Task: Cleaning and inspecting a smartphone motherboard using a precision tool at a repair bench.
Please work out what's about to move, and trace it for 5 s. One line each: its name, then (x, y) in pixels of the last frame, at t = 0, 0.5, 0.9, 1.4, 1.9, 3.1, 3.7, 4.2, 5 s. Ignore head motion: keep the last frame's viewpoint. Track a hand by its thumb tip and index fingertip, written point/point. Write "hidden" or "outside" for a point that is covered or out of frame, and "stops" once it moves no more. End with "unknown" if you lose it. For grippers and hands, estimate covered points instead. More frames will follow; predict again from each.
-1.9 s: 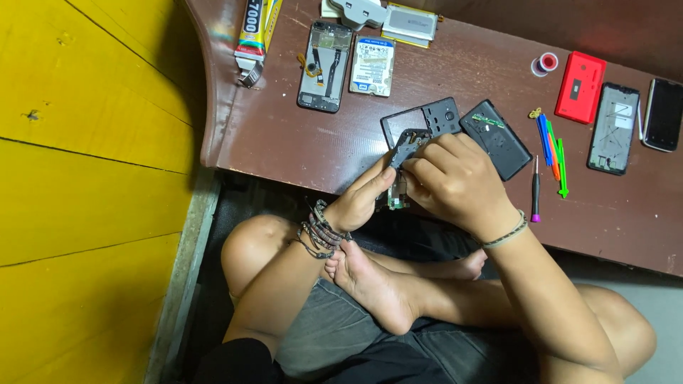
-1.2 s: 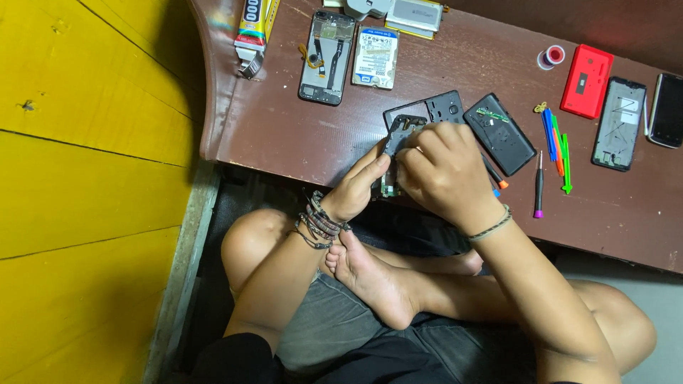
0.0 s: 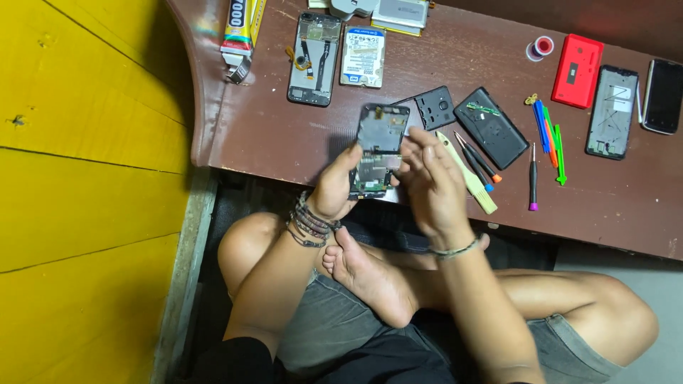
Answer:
grey opened smartphone chassis: (377, 150) (380, 137) (370, 130) (357, 132) (298, 111) (352, 151) (356, 154) (356, 155) (366, 159)
green phone motherboard: (374, 175) (373, 174) (370, 159) (365, 161) (311, 140) (351, 188) (357, 192) (356, 193) (364, 194)
tiny metal phone component: hidden hidden hidden hidden hidden (415, 145) (421, 160) (422, 168) (424, 158)
left hand: (354, 138)/(391, 139) (373, 146)/(378, 114) (360, 137)/(365, 106) (341, 131)/(370, 117) (279, 106)/(304, 84) (317, 134)/(373, 141) (324, 138)/(383, 143) (323, 138)/(381, 141) (336, 145)/(388, 152)
right hand: (427, 147)/(412, 132) (429, 142)/(405, 125) (424, 138)/(405, 119) (407, 143)/(409, 120) (421, 143)/(425, 125) (414, 150)/(421, 136) (422, 165)/(427, 154) (422, 174)/(427, 163) (427, 162)/(426, 158)

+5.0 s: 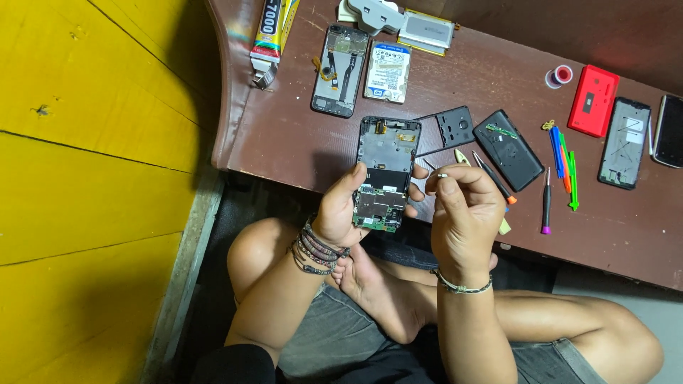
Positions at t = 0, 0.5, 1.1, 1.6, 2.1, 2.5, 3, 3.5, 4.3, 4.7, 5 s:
grey opened smartphone chassis: (384, 173) (388, 174) (392, 169) (380, 163) (373, 157) (374, 159) (379, 155) (373, 148) stops
green phone motherboard: (380, 207) (383, 210) (380, 208) (376, 199) (377, 201) (416, 202) (461, 195) (453, 190) (414, 187) (394, 178) (400, 179)
tiny metal phone component: (442, 176) (435, 170) hidden hidden hidden hidden hidden hidden hidden hidden (424, 187)
left hand: (356, 157)/(406, 167) (363, 163)/(406, 173) (360, 163)/(392, 159) (343, 148)/(399, 149) (341, 146)/(394, 141) (343, 143)/(388, 137) (374, 165)/(364, 130) (361, 160)/(355, 121) (431, 228)/(416, 160) (388, 204)/(393, 146) (401, 205)/(397, 149)
right hand: (445, 180)/(443, 175) (426, 172)/(428, 165) (388, 201)/(392, 195) (378, 200)/(383, 200) (381, 198)/(382, 198) (436, 196)/(435, 197) (482, 192)/(480, 191) (475, 188)/(474, 185) (439, 184)/(437, 180) (433, 194)/(430, 187) (430, 194)/(428, 187)

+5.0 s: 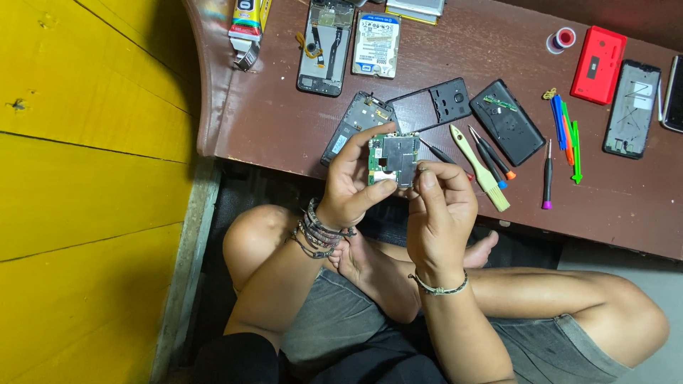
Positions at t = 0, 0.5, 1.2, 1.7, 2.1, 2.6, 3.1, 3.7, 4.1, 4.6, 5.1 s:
green phone motherboard: (394, 160) (383, 159) (380, 163) (389, 167) (398, 190) (403, 201) (403, 200) (404, 192) (398, 176) (394, 157) (312, 107)
left hand: (396, 187)/(390, 127) (393, 179)/(380, 125) (372, 146)/(371, 172) (359, 140)/(373, 174) (387, 156)/(383, 191) (396, 166)/(392, 200) (396, 167)/(396, 198) (392, 158)/(390, 191) (377, 141)/(396, 170) (390, 158)/(397, 158) (306, 111)/(313, 105)
right hand: (426, 174)/(425, 167) (421, 179)/(415, 170) (421, 177)/(414, 171) (438, 171)/(432, 165) (421, 183)/(413, 181) (419, 200)/(410, 200) (421, 199)/(409, 198) (425, 190)/(414, 188) (436, 180)/(435, 175) (439, 173)/(437, 169) (442, 174)/(434, 172)

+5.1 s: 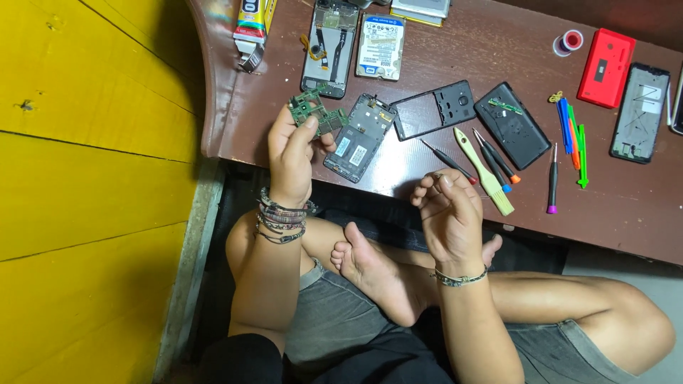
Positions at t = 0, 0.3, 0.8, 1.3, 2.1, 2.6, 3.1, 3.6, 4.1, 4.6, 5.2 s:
green phone motherboard: (317, 112) (320, 114) (320, 123) (323, 122) (326, 124) (327, 124) (328, 125) (328, 123) (339, 125) stops
tiny metal phone component: (437, 176) (430, 173) (411, 149) (381, 126) (384, 122) (381, 124) hidden hidden hidden hidden hidden
left hand: (312, 116)/(318, 110) (316, 121)/(321, 112) (314, 125)/(324, 115) (317, 128)/(325, 118) (318, 128)/(327, 120) (320, 129)/(328, 118) (321, 128)/(330, 119) (320, 127)/(329, 116) (332, 126)/(340, 115) stops
right hand: (446, 179)/(438, 176) (439, 180)/(432, 173) (412, 158)/(416, 148) (387, 132)/(384, 126) (400, 131)/(388, 123) (397, 132)/(383, 129) (382, 131)/(387, 126) (398, 132)/(395, 126) (381, 135)/(385, 128) (383, 136)/(387, 128) (380, 134)/(382, 129)

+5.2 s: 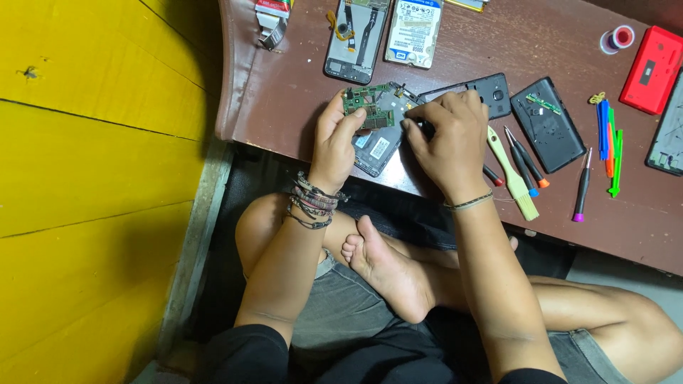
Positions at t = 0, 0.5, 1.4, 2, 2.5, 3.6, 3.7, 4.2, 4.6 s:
grey opened smartphone chassis: (383, 132) (383, 132) (383, 132) (394, 120) (401, 109) (430, 135) (432, 135) stops
green phone motherboard: (368, 108) (368, 107) (366, 110) (383, 131) (385, 126) (400, 163) (398, 159) (391, 155) (389, 155)
left hand: (360, 108)/(370, 94) (360, 109)/(372, 93) (360, 114)/(369, 102) (398, 154)/(372, 118) (404, 143)/(371, 109) (448, 176)/(400, 149) (452, 181)/(406, 144) (447, 186)/(402, 135) (444, 186)/(400, 133)
right hand: (408, 121)/(412, 116) (416, 127)/(420, 115) (454, 125)/(458, 119) (452, 131)/(453, 128) (438, 131)/(438, 127) (458, 132)/(464, 126) (460, 131)/(466, 126) (462, 135)/(464, 131) (478, 132)/(464, 128)

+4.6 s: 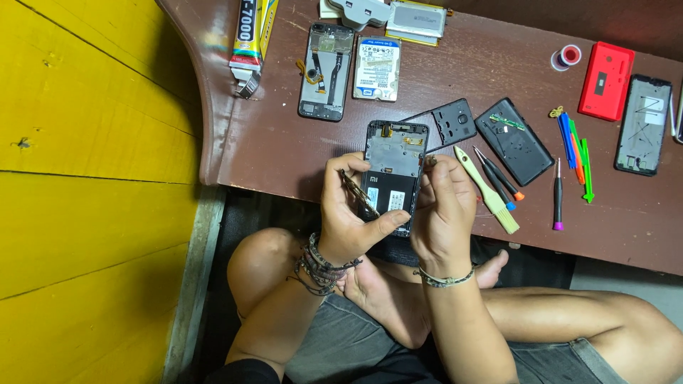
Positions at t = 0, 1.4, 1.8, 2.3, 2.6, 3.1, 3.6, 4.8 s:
green phone motherboard: (359, 194) (370, 207) (368, 206) (368, 200) (372, 204) (371, 197) (372, 204) (371, 206)
right hand: (441, 164)/(430, 160) (421, 161)/(431, 156) stops

